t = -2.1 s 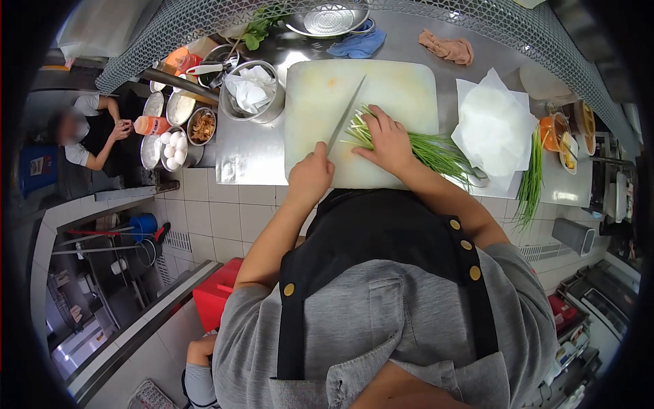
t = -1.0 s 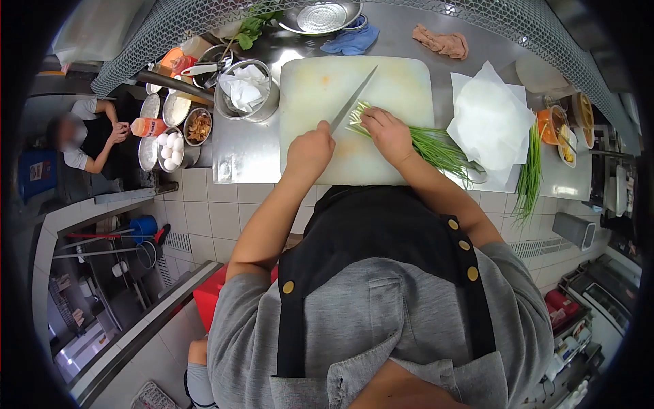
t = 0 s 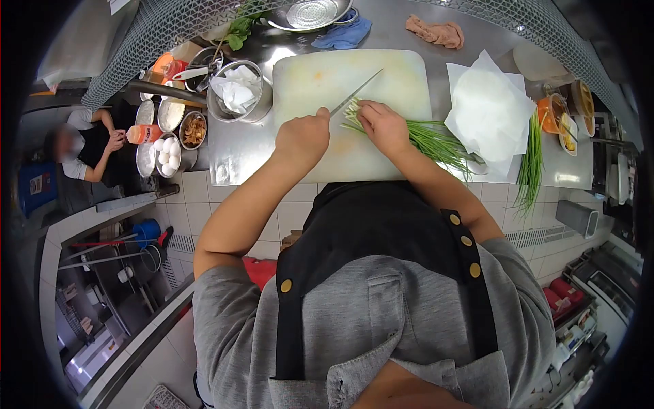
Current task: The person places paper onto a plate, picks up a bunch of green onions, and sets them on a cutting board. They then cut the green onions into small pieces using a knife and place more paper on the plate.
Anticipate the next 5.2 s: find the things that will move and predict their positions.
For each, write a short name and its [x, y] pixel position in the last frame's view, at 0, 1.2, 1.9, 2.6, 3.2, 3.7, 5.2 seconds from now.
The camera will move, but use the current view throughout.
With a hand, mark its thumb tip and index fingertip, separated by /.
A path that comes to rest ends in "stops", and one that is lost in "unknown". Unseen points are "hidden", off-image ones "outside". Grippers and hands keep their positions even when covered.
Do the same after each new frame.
kitchen knife: [353, 95] [365, 89] [364, 88] [366, 90] [371, 85] [371, 87] [364, 93]
left hand: [317, 128]/[316, 124] [336, 126]/[331, 122] [336, 124]/[331, 119] [337, 130]/[333, 125] [341, 122]/[338, 118] [340, 127]/[337, 123] [339, 128]/[332, 122]
right hand: [361, 117]/[363, 113] [362, 115]/[359, 110] [363, 116]/[359, 110] [362, 117]/[360, 110] [362, 117]/[361, 111] [362, 117]/[362, 111] [361, 130]/[358, 111]

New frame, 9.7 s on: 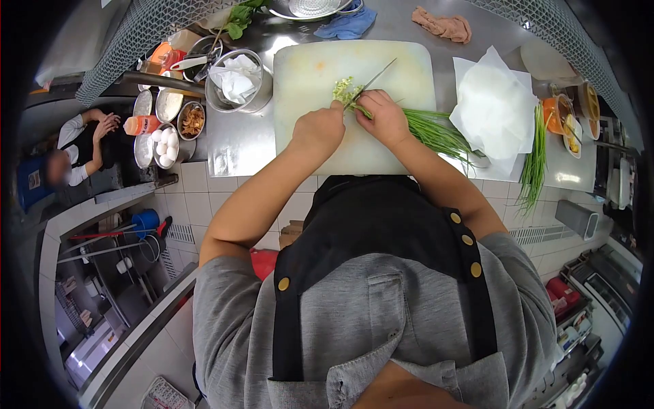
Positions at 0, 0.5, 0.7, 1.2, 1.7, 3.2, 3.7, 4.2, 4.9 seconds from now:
left hand: [338, 122]/[332, 115] [337, 124]/[331, 118] [343, 117]/[339, 111] [344, 115]/[340, 109] [342, 121]/[338, 115] [331, 116]/[325, 110] [333, 114]/[327, 108] [336, 107]/[332, 103] [333, 113]/[330, 107]

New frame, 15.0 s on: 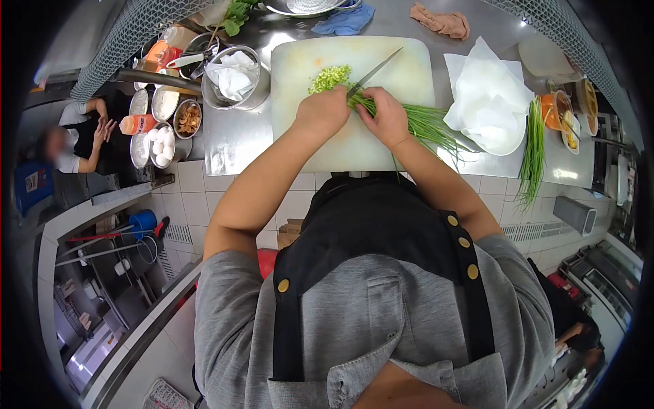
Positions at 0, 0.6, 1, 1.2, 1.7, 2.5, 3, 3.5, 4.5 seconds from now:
kitchen knife: [371, 75] [362, 87] [371, 76] [368, 83] [370, 82] [376, 77] [359, 71] [376, 76] [379, 74]
left hand: [342, 105]/[335, 100] [331, 120]/[326, 114] [339, 108]/[334, 103] [336, 117]/[331, 112] [338, 116]/[332, 111] [349, 113]/[340, 107] [335, 108]/[326, 102] [349, 113]/[342, 107] [352, 113]/[344, 105]

